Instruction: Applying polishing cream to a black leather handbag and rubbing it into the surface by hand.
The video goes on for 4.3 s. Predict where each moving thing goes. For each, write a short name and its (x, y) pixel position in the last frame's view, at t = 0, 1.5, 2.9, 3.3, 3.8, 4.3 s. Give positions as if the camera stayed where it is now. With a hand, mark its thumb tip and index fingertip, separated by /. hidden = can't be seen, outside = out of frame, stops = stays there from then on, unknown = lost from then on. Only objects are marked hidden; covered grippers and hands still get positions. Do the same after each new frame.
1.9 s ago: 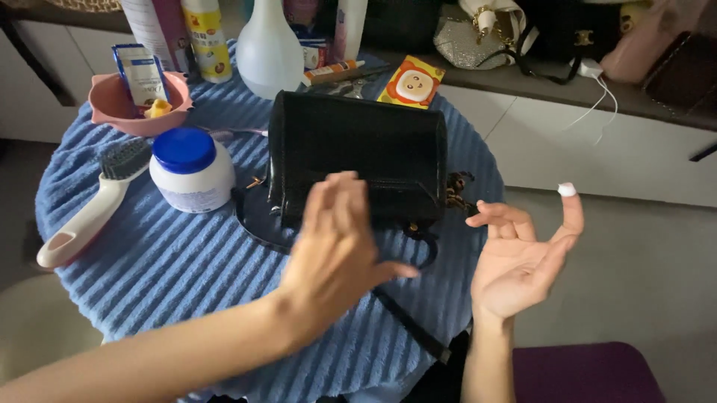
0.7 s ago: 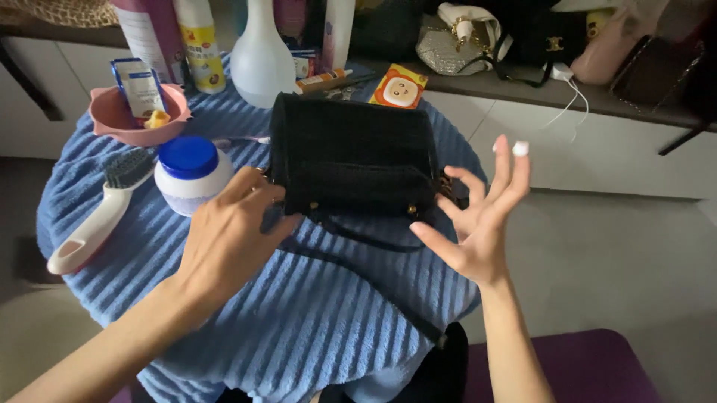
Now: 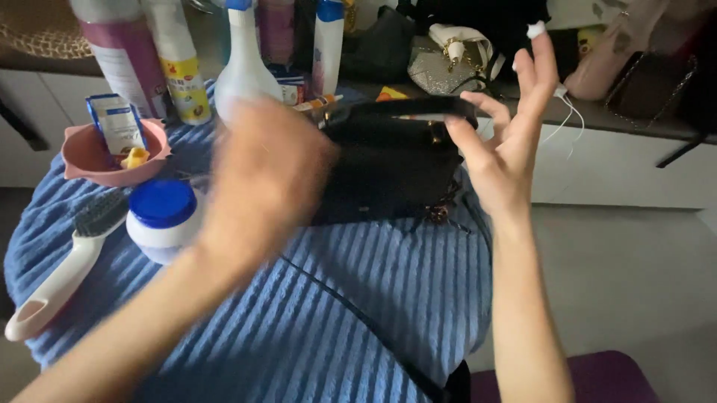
black leather handbag: (364, 165) (357, 167) (350, 169) (350, 171) (363, 172) (356, 173)
left hand: (303, 144)/(314, 124) (419, 182)/(340, 121) (344, 211)/(281, 122) (344, 254)/(306, 168) (375, 234)/(387, 153) (394, 261)/(413, 180)
right hand: (455, 116)/(534, 43) (538, 134)/(558, 70) (496, 149)/(533, 71) (471, 154)/(510, 70) (485, 161)/(522, 75) (469, 160)/(506, 77)

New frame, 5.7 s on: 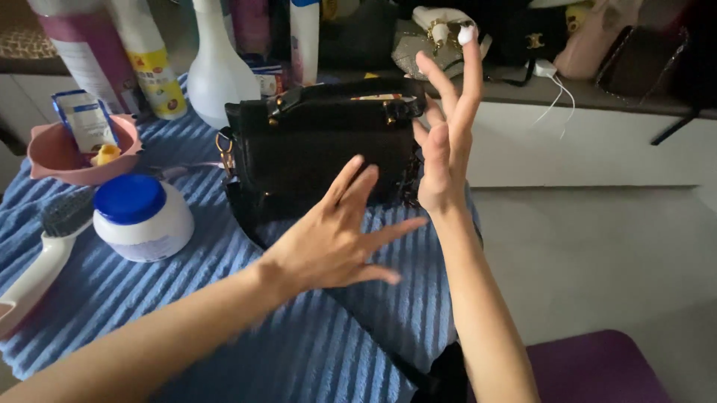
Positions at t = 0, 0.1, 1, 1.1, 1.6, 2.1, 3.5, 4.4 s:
black leather handbag: (325, 154) (323, 156) (321, 156) (319, 157) (317, 158) (317, 158) (302, 147) (299, 147)
left hand: (400, 289)/(429, 221) (414, 246)/(421, 207) (406, 178)/(420, 139) (421, 183)/(428, 143) (420, 160)/(426, 118) (377, 259)/(320, 250) (209, 123)/(215, 107) (189, 129)/(208, 110)
right hand: (442, 134)/(472, 48) (442, 134)/(476, 45) (510, 116)/(507, 43) (520, 112)/(511, 44) (544, 108)/(510, 45) (534, 108)/(506, 44) (299, 230)/(285, 167) (296, 213)/(289, 148)

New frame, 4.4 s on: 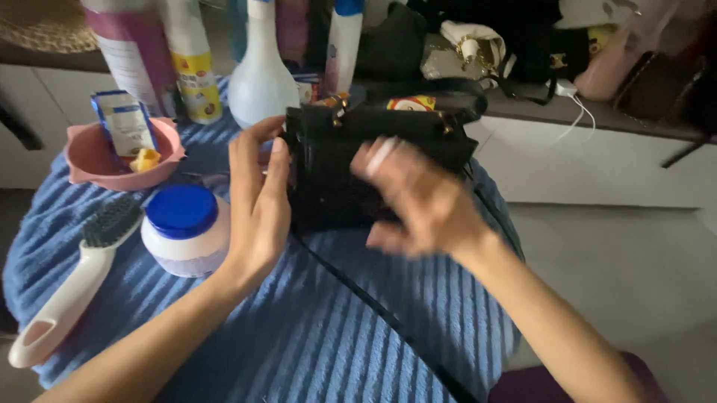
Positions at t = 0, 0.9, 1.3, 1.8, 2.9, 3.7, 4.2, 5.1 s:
left hand: (276, 146)/(284, 125) (253, 139)/(271, 134) (209, 167)/(254, 132) (232, 148)/(250, 129) (255, 154)/(279, 131) (312, 162)/(312, 163) stops
right hand: (370, 234)/(365, 167) (305, 261)/(292, 180) (215, 161)/(272, 44) (379, 230)/(380, 159) (343, 226)/(351, 137) (341, 219)/(349, 125) (343, 203)/(364, 114) (334, 267)/(384, 166)

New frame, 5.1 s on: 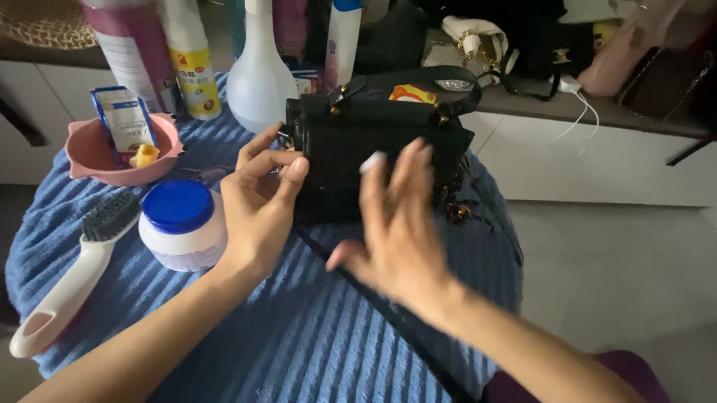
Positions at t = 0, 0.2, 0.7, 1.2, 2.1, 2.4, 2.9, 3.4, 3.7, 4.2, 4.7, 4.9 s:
right hand: (326, 263)/(377, 163) (323, 278)/(324, 182) (346, 242)/(378, 151) (358, 245)/(403, 150) (312, 287)/(317, 191) (351, 224)/(389, 133) (309, 219)/(338, 120) (305, 198)/(310, 103) (276, 220)/(269, 122) (308, 241)/(356, 137) (300, 277)/(313, 161) (340, 226)/(397, 142)

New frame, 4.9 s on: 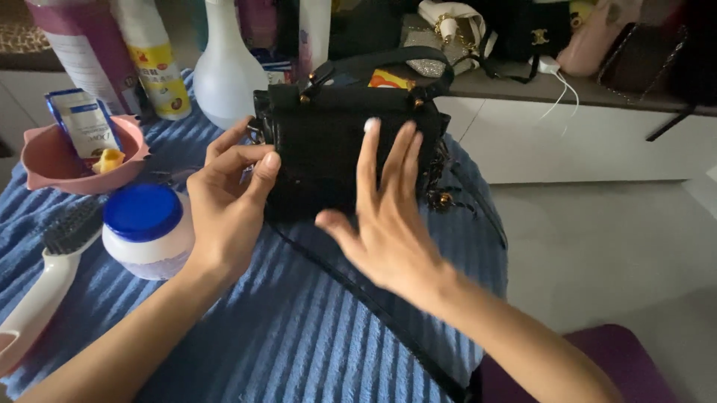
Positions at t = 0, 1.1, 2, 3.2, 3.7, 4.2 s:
right hand: (312, 223)/(366, 134) (355, 212)/(402, 118) (419, 213)/(435, 140) (341, 218)/(392, 128) (329, 249)/(380, 151) (324, 257)/(351, 149)

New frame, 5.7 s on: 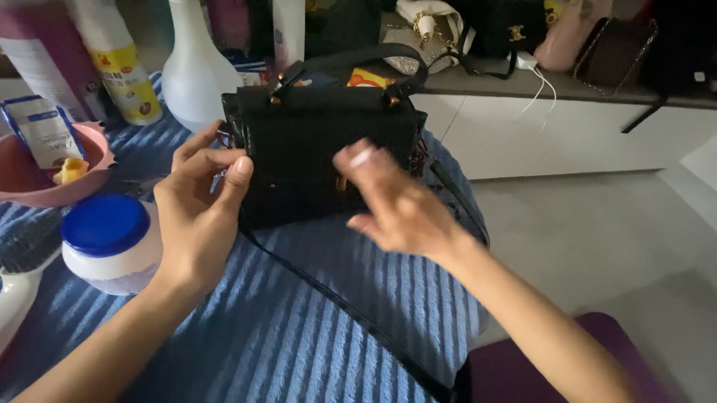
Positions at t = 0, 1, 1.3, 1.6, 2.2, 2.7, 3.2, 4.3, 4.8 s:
left hand: (250, 162)/(253, 158) (244, 163)/(248, 157) (243, 168)/(253, 155) (248, 167)/(249, 155) (238, 172)/(246, 154) (245, 168)/(251, 155) (236, 156)/(254, 153) (253, 163)/(255, 154) (255, 162)/(257, 153)
right hand: (352, 226)/(345, 163) (281, 203)/(266, 138) (271, 225)/(254, 159) (275, 233)/(255, 183) (264, 183)/(259, 104) (273, 207)/(276, 128) (305, 237)/(341, 144) (321, 199)/(373, 109) (314, 219)/(361, 129)

